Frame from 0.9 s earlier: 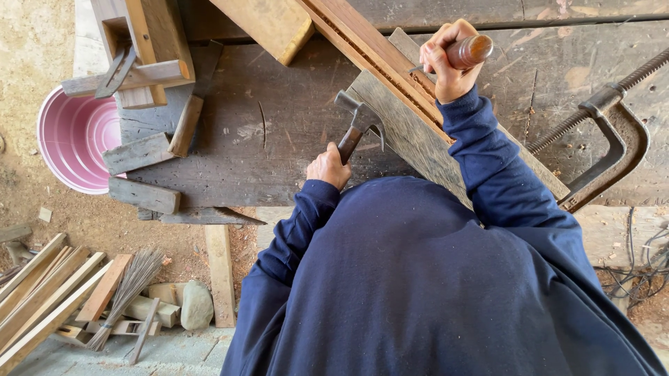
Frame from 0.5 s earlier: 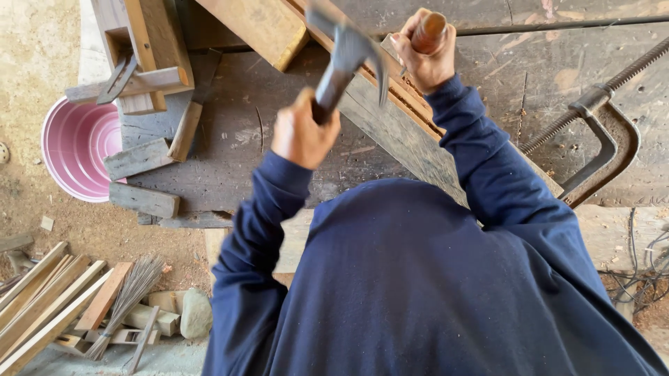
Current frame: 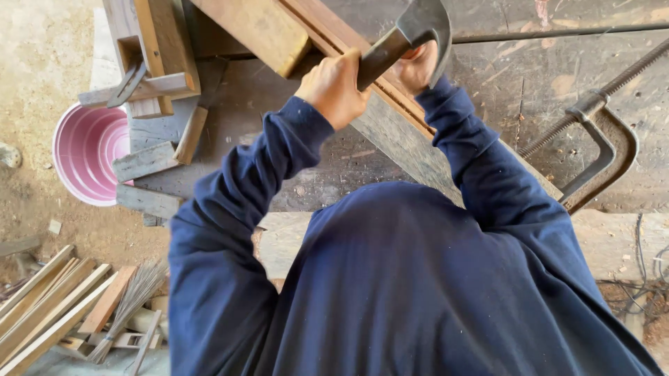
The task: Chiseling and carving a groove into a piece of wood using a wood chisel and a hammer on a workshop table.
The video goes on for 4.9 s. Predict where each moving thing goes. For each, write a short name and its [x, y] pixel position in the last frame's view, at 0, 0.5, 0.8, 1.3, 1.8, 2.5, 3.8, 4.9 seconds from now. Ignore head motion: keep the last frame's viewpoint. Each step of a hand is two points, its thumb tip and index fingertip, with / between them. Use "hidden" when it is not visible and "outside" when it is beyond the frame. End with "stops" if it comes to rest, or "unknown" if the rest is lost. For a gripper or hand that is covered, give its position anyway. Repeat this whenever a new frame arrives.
claw hammer with dark handle: [393, 46] [388, 51] [385, 54] [338, 138] [345, 152] [347, 152] stops
chisel with reddish wooden handle: [413, 53] [404, 53] [410, 58] [366, 29] [428, 68] [442, 66] [457, 92] [411, 44]
right hand: [385, 48]/[390, 49] [379, 55]/[391, 56] [388, 52]/[392, 51] [346, 41]/[354, 39] [405, 65]/[415, 66] [427, 53]/[436, 55] [444, 79]/[450, 80] [386, 48]/[396, 51]

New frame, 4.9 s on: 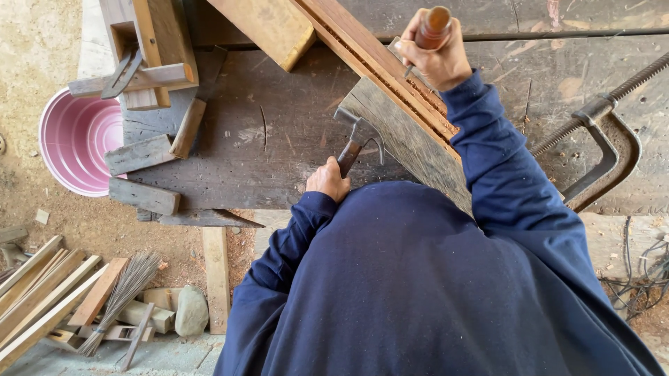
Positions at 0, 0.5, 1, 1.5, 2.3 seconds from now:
claw hammer with dark handle: [354, 146] [342, 109] [402, 60] [367, 34] [379, 79]
chisel with reddish wooden handle: [426, 38] [423, 49] [418, 63] [404, 57] hidden
left hand: [345, 178]/[334, 169] [337, 138]/[328, 132] [370, 105]/[361, 87] [357, 84]/[350, 70] [356, 109]/[346, 93]
right hand: [400, 41]/[410, 45] [395, 59]/[406, 60] [389, 69]/[400, 67] [385, 70]/[392, 65] [388, 60]/[384, 53]

